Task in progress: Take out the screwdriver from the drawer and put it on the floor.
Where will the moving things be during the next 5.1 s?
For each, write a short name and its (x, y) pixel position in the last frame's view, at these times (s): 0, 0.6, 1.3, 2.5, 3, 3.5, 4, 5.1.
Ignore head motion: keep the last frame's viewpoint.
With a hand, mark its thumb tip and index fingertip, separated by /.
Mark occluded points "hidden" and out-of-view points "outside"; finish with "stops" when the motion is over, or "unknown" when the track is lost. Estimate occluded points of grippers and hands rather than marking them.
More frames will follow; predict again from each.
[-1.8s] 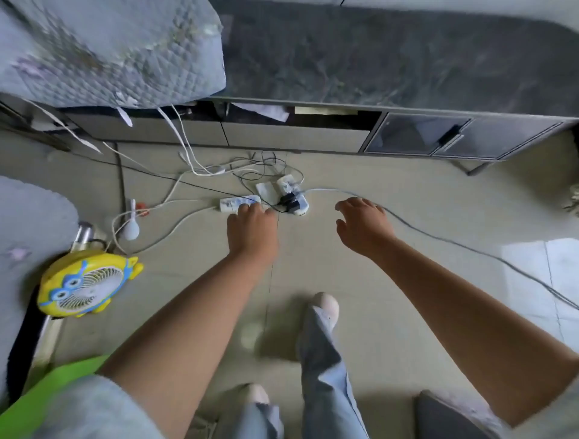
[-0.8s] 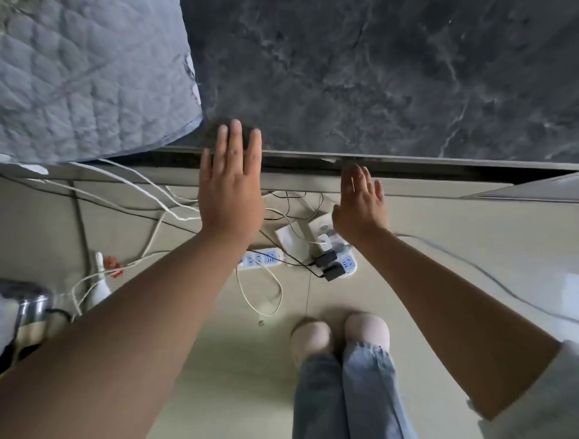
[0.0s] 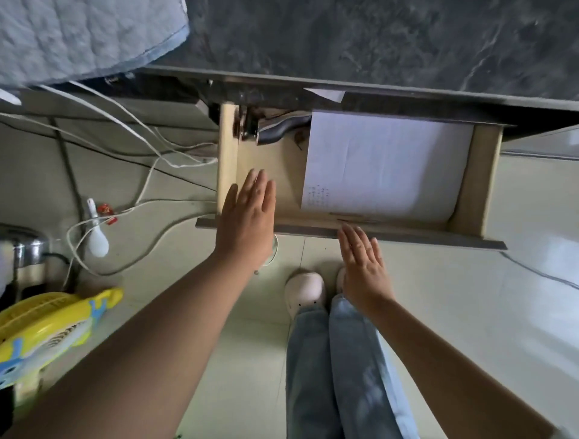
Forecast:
wooden drawer with grey front: (355, 181) (347, 187) (346, 185) (353, 141) (340, 132) (340, 132) (340, 132) hidden
pair of thin clear-handled screwdrivers: (351, 217) (351, 217) (343, 240) (427, 129) (286, 231) outside outside outside
left hand: (260, 212)/(267, 175) (260, 281)/(267, 263) (267, 271)/(268, 263) (309, 164)/(283, 123) (277, 216)/(272, 208) outside outside outside
right hand: (354, 270)/(343, 232) (370, 240)/(363, 233) (376, 244)/(376, 243) (395, 182)/(404, 147) (342, 207)/(341, 215) (221, 428)/(232, 408) outside outside

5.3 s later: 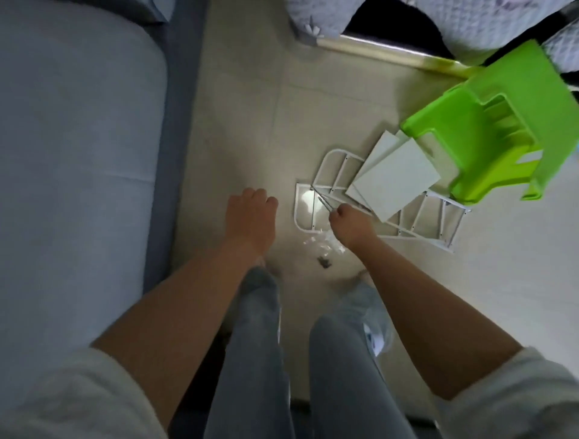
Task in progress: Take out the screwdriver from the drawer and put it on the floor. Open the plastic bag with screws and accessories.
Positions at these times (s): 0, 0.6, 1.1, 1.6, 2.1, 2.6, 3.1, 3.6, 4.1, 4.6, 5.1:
pair of thin clear-handled screwdrivers: (327, 205) (332, 139) (343, 126) (316, 261) (338, 288) (360, 285) (365, 276) (372, 280) stops
left hand: (267, 209)/(268, 198) (255, 99)/(262, 92) (280, 61)/(297, 60) (311, 147)/(325, 153) (358, 198)/(361, 200) (368, 218)/(374, 216) (362, 202)/(375, 201) (367, 209)/(384, 205) (360, 207)/(379, 206) (370, 193)/(372, 195) (366, 185)/(363, 174)
right hand: (337, 209)/(333, 221) (336, 146)/(331, 153) (339, 134)/(336, 140) (312, 267)/(307, 268) (336, 297)/(334, 294) (360, 291)/(357, 289) (360, 280)/(356, 281) (370, 284)/(369, 288) (361, 281)/(367, 287) (380, 235)/(385, 236) (390, 207)/(398, 213)

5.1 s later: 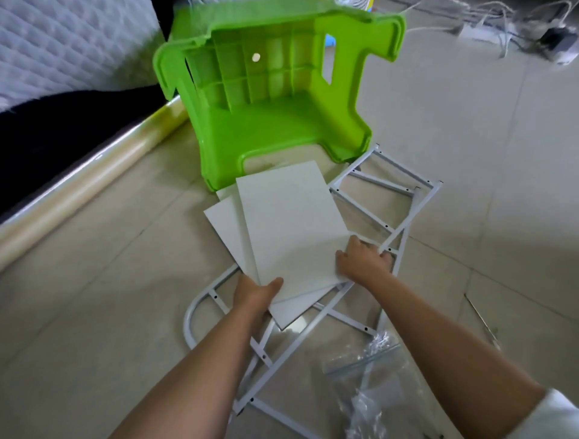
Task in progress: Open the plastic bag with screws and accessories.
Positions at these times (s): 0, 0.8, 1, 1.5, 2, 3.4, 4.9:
stack of white shelf panels: (288, 234) (454, 276) outside outside outside stops
pair of white metal ladder frames: (321, 294) (321, 294) (321, 294) (321, 294) (321, 294) (485, 235) (559, 282)
left hand: (282, 278)/(263, 274) (398, 279)/(370, 265) (499, 303)/(476, 285) (567, 406)/(540, 377) (351, 309)/(338, 283) (382, 256)/(366, 243) (380, 339)/(364, 316)
right hand: (339, 249)/(352, 239) (461, 286)/(452, 307) outside/(566, 362) outside (429, 302)/(419, 283) (504, 269)/(525, 275) (443, 316)/(442, 314)

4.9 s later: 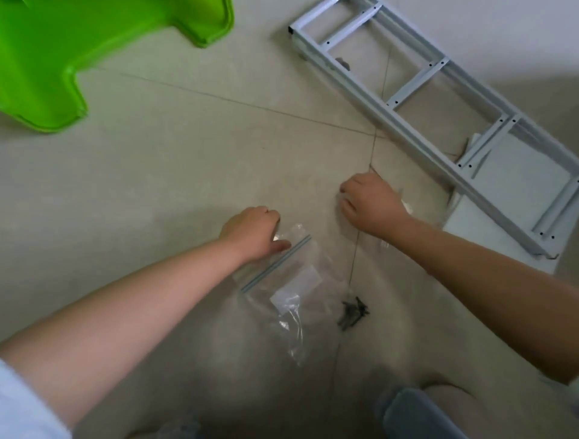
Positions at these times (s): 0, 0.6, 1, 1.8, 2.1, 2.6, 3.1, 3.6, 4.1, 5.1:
clear zip plastic bag: (299, 290) (285, 276) (285, 228) (295, 235) (296, 230) (290, 237) (283, 212) (269, 183) (271, 212) (279, 221)
bunch of black screws: (353, 313) (329, 277) (335, 259) (340, 259) (342, 256) (334, 259) hidden hidden hidden hidden
left hand: (290, 240)/(274, 223) (244, 251)/(248, 249) (243, 227)/(248, 228) (264, 229)/(259, 215) (275, 236)/(269, 220) (285, 221)/(285, 231) (270, 193)/(265, 211) (260, 164)/(255, 183) (264, 205)/(270, 210) (273, 214)/(276, 219)
right hand: (344, 196)/(347, 194) (305, 223)/(299, 224) (327, 198)/(321, 198) (315, 179)/(319, 201) (294, 200)/(299, 211) (297, 212)/(299, 221) (286, 180)/(294, 203) (280, 158)/(282, 174) (276, 188)/(277, 208) (281, 205)/(286, 225)

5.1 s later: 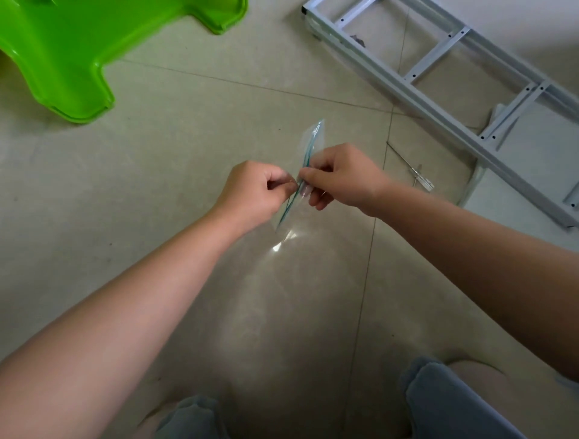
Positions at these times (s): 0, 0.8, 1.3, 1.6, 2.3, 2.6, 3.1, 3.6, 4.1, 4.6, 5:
clear zip plastic bag: (300, 183) (302, 162) (305, 177) (301, 176) (311, 177) (307, 185) (306, 188) (294, 181) (281, 148) (305, 191) (313, 185)
left hand: (293, 182)/(296, 188) (280, 149)/(279, 158) (295, 174)/(292, 172) (286, 170)/(281, 176) (296, 177)/(291, 185) (292, 182)/(295, 192) (287, 188)/(281, 198) (275, 158)/(268, 154) (235, 119)/(245, 91) (254, 191)/(249, 194) (253, 194)/(259, 187)
right hand: (301, 172)/(306, 190) (308, 157)/(311, 161) (313, 172)/(316, 183) (301, 172)/(308, 185) (316, 182)/(315, 184) (303, 183)/(306, 194) (317, 195)/(316, 193) (313, 169)/(319, 184) (323, 157)/(313, 152) (361, 195)/(368, 202) (372, 206)/(358, 200)

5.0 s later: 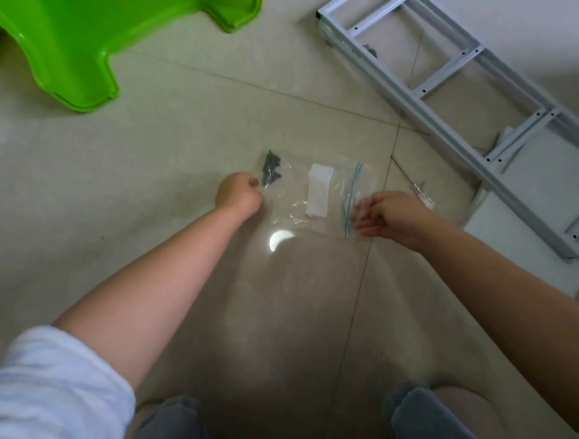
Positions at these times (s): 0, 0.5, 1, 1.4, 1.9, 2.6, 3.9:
clear zip plastic bag: (312, 192) (317, 192) (309, 212) (307, 218) (296, 174) (257, 147) outside
bunch of black screws: (271, 168) (279, 184) (275, 198) (281, 196) (300, 195) (326, 193) (326, 193)
left hand: (251, 195)/(258, 188) (263, 193)/(272, 193) (260, 215)/(260, 198) (263, 191)/(268, 194) (277, 139)/(284, 145) (189, 117)/(194, 116) (176, 208)/(185, 200)
right hand: (371, 218)/(357, 211) (365, 214)/(359, 203) (359, 220)/(350, 212) (366, 210)/(365, 206) (335, 187)/(332, 178) (340, 189)/(336, 169) (249, 191)/(237, 175)

